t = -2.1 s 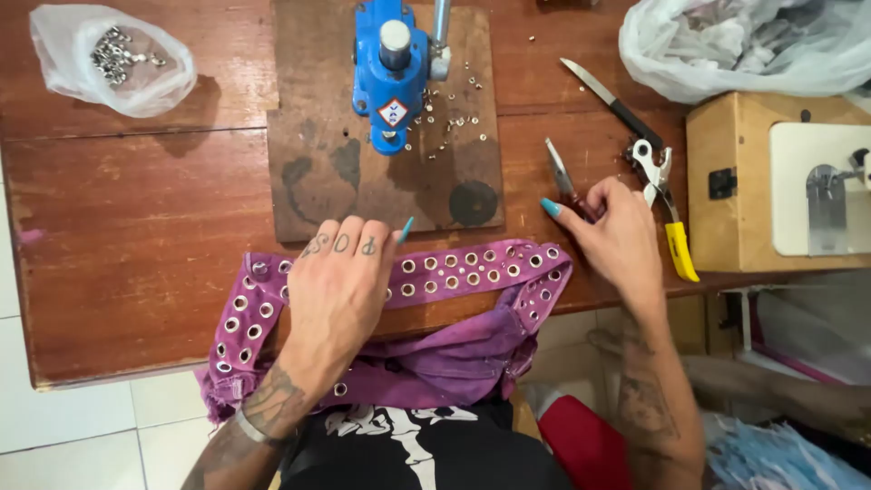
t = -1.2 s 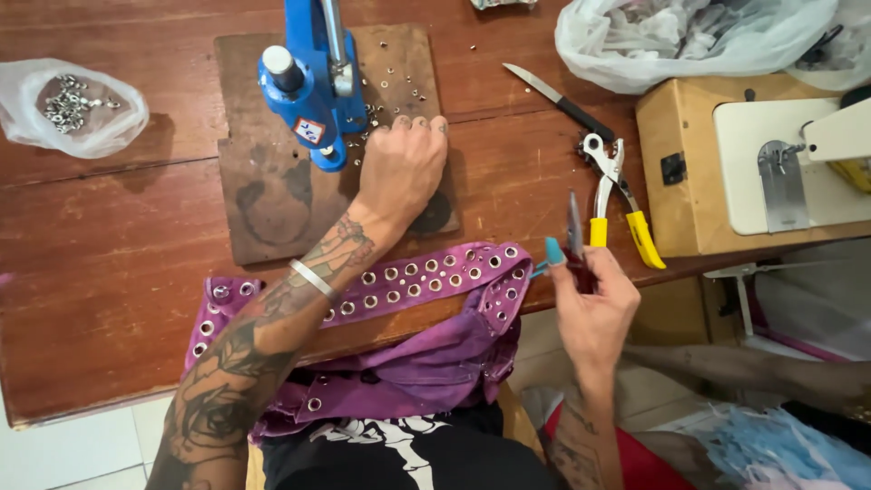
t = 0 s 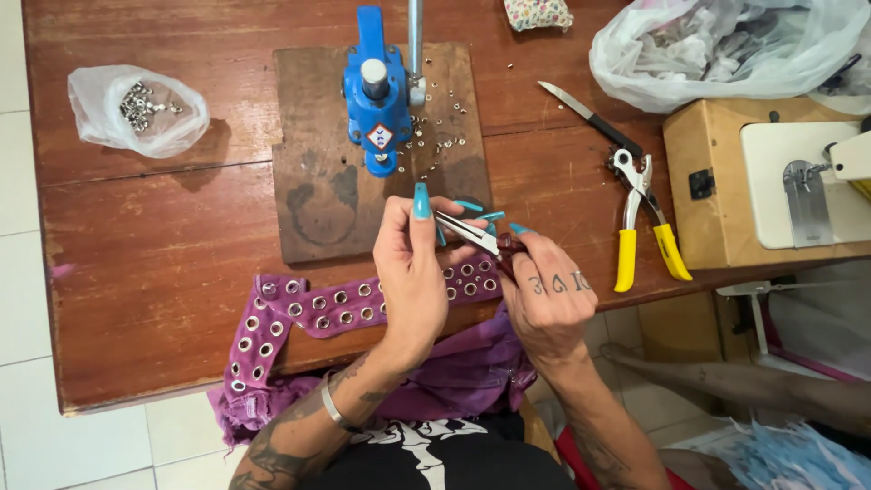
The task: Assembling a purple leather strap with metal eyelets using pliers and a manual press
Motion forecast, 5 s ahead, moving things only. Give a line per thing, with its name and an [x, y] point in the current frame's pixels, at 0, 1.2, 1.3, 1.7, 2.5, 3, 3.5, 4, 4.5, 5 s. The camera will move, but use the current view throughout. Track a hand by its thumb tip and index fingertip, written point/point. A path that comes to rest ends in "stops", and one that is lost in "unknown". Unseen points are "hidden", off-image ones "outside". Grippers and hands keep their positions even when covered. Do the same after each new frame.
red-handled needle-nose pliers: [489, 242] [515, 246] [494, 245] [431, 240] [427, 251] [439, 256] [457, 246] [463, 285] [530, 184] hidden
purple garment with eyelet strap: [370, 302] [397, 290] [397, 289] [385, 305] [371, 309] [365, 322] [364, 323] [386, 317] [349, 288] [338, 299]
left hand: [417, 204]/[440, 213] [391, 309]/[367, 265] [391, 310]/[366, 262] [392, 323]/[382, 290] [368, 312]/[374, 295] [377, 354]/[375, 305] [396, 342]/[385, 334] [414, 335]/[391, 325] [369, 301]/[354, 307] [357, 320]/[333, 332]
right hand: [490, 252]/[512, 258] [527, 228]/[550, 246] [505, 216]/[529, 233] [431, 208]/[454, 216] [421, 222]/[432, 220] [437, 255]/[455, 230] [464, 243]/[468, 228] [433, 301]/[469, 304] [524, 198]/[553, 204] [484, 108]/[495, 104]

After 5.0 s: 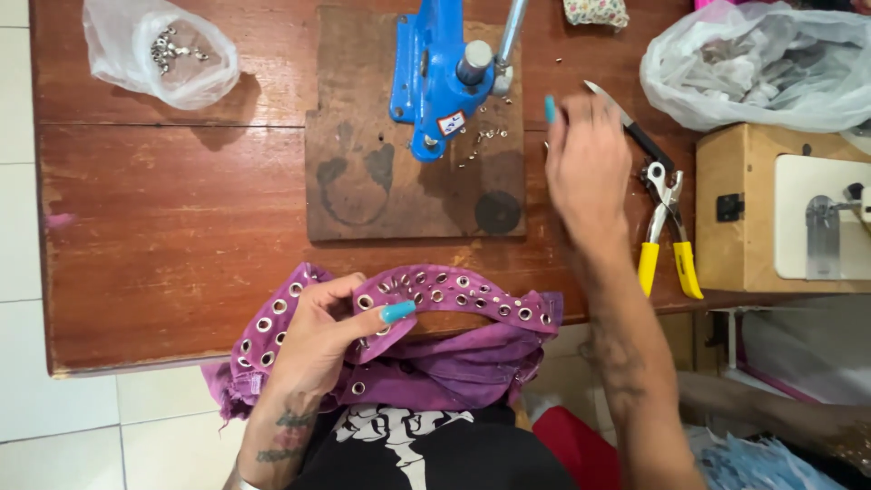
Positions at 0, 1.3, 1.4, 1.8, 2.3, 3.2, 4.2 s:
purple garment with eyelet strap: [388, 291] [390, 295] [390, 295] [414, 289] [442, 297] stops
left hand: [404, 315]/[378, 324] [405, 314]/[381, 325] [409, 312]/[381, 326] [434, 304]/[417, 314] [450, 329]/[435, 336] [463, 334]/[427, 355] [440, 329]/[419, 355]
right hand: [553, 108]/[563, 105] [465, 112]/[448, 100] [479, 112]/[479, 110] [468, 306]/[464, 288] [481, 336]/[464, 318] [479, 323]/[481, 308] [488, 312]/[476, 317]

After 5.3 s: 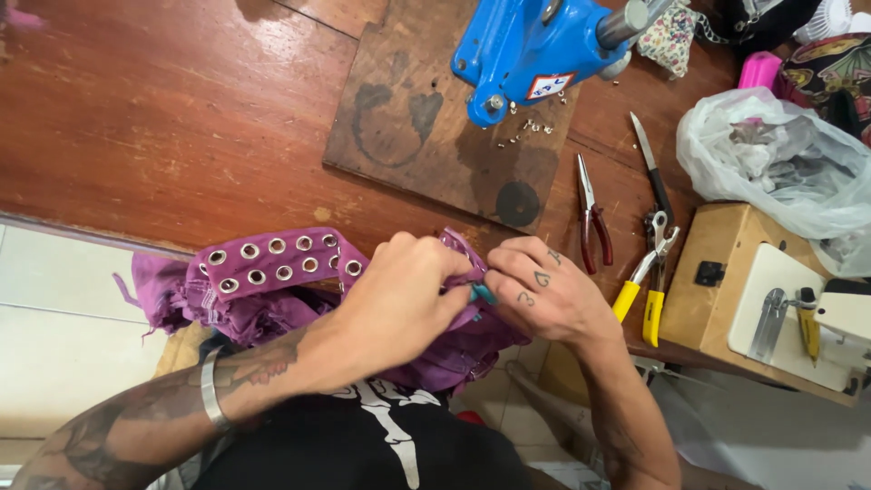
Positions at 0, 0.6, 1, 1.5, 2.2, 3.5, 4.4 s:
purple garment with eyelet strap: [463, 261] [448, 264] [454, 265] [465, 268] [457, 262] [489, 110] [496, 122]
left hand: [467, 290]/[452, 308] [458, 268]/[433, 283] [453, 269]/[436, 286] [463, 284]/[457, 302] [453, 285]/[456, 306] [468, 80]/[458, 84] [507, 133]/[526, 76]
right hand: [497, 289]/[482, 275] [472, 271]/[473, 253] [486, 274]/[484, 260] [491, 293]/[488, 279] [479, 288]/[493, 277] [540, 112]/[542, 127] [517, 108]/[524, 120]

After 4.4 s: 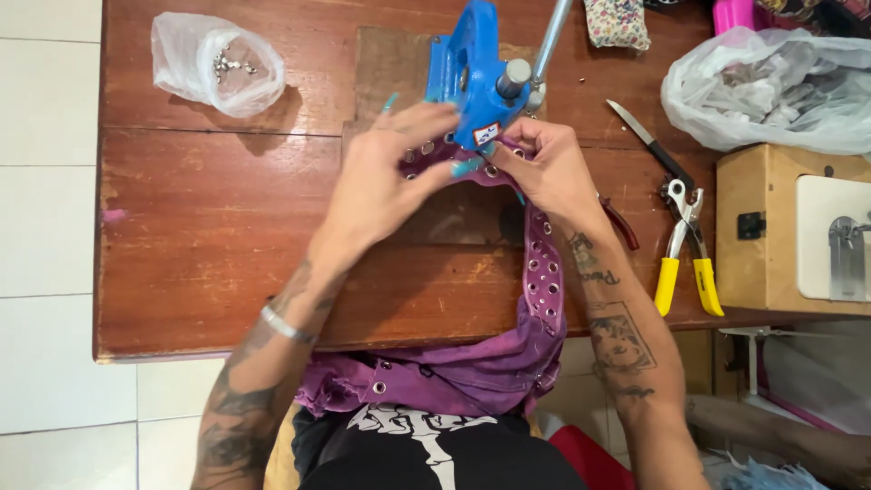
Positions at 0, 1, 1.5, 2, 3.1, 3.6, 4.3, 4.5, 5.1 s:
purple garment with eyelet strap: [456, 163] [457, 160] [460, 157] [439, 156] [454, 272] [468, 303] [454, 331] [448, 343] [444, 341]
blue press's metal lever: [551, 35] [553, 158] [535, 187] hidden [546, 36] stops
small cylindrical metal press die: hidden hidden hidden hidden hidden [455, 280] [457, 302] [459, 324] [452, 316]
left hand: [465, 171]/[465, 120] [463, 177]/[471, 140] [464, 175]/[468, 139] [427, 187]/[425, 99] [442, 274]/[432, 257] [440, 316]/[441, 298] [439, 325]/[446, 310] [433, 335]/[449, 324] [427, 330]/[432, 324]
right hand: [472, 145]/[482, 152] [733, 453]/[593, 300] [578, 367]/[562, 345] unknown

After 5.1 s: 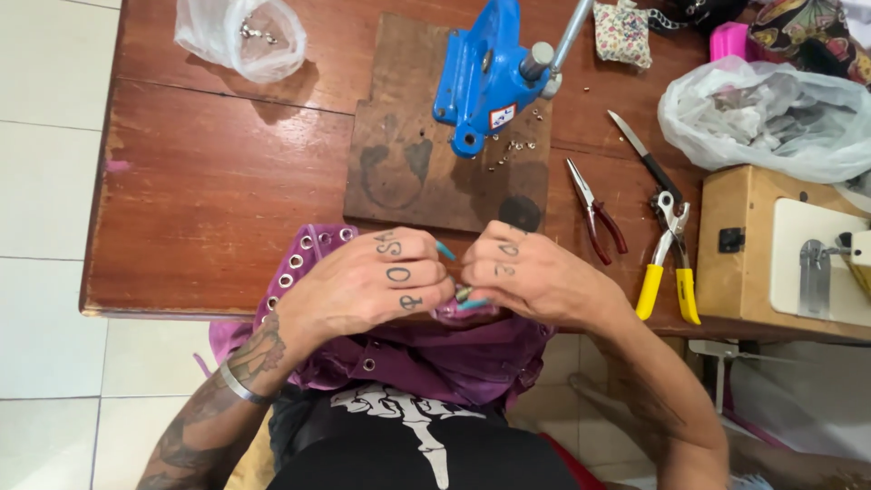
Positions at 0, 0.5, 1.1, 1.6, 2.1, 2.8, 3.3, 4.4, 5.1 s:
purple garment with eyelet strap: [456, 312] [443, 325] [438, 319] [437, 324] [436, 342] [443, 327] [434, 339] [436, 304] [436, 329]
small cylindrical metal press die: [463, 293] [455, 307] [455, 298] [452, 310] [454, 307] [457, 303] [451, 329] [461, 289] [444, 321]
left hand: [443, 297]/[445, 296] [436, 310]/[441, 308] [429, 310]/[419, 311] [427, 322]/[424, 315] [421, 328]/[421, 323] [431, 320]/[434, 314] [430, 328]/[435, 326] [444, 296]/[450, 273] [441, 326]/[423, 323]
right hand: [471, 297]/[470, 287] [461, 312]/[451, 306] [461, 307]/[449, 289] [453, 323]/[457, 312] [433, 307]/[468, 339] [470, 301]/[457, 293] [454, 340]/[445, 319] [467, 293]/[453, 278] [459, 325]/[454, 316]

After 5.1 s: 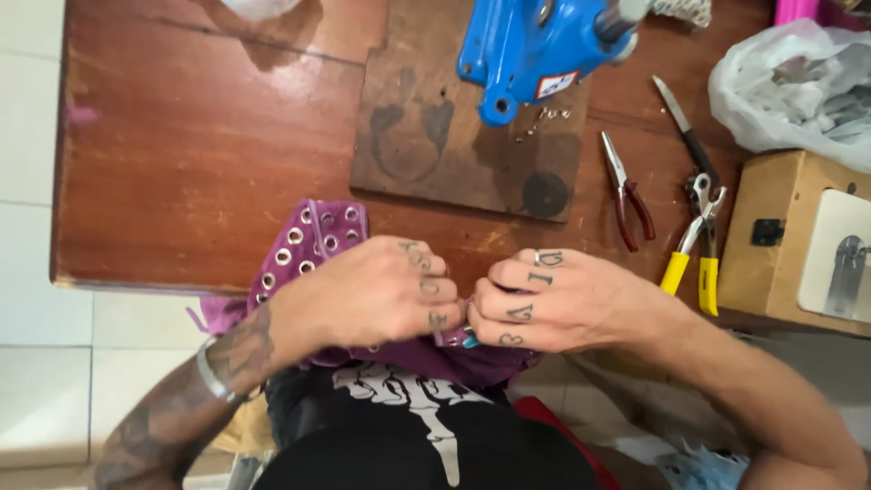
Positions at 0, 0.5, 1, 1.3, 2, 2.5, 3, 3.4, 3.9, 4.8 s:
purple garment with eyelet strap: [457, 331] [467, 317] [469, 285] [489, 268] [456, 284] [476, 298] [475, 306] [482, 308] [474, 308] [491, 305]
small cylindrical metal press die: [470, 327] [477, 305] [621, 259] [621, 242] hidden hidden hidden [518, 108] [531, 109] [531, 109]
left hand: [464, 329]/[442, 320] [464, 318]/[445, 307] [447, 302]/[448, 282] [452, 291]/[467, 270] [414, 309]/[431, 296] [433, 325]/[453, 314] [430, 329]/[450, 318] [435, 333]/[458, 316] [437, 310]/[456, 300] [556, 310]/[524, 325]
right hand: [487, 331]/[478, 317] [479, 291]/[516, 317] [619, 270]/[591, 251] [641, 238]/[603, 227] [517, 111]/[526, 110] [516, 96]/[525, 102] [510, 114]/[523, 114] [504, 112]/[520, 110] [535, 171]/[575, 130] [551, 322]/[537, 279]

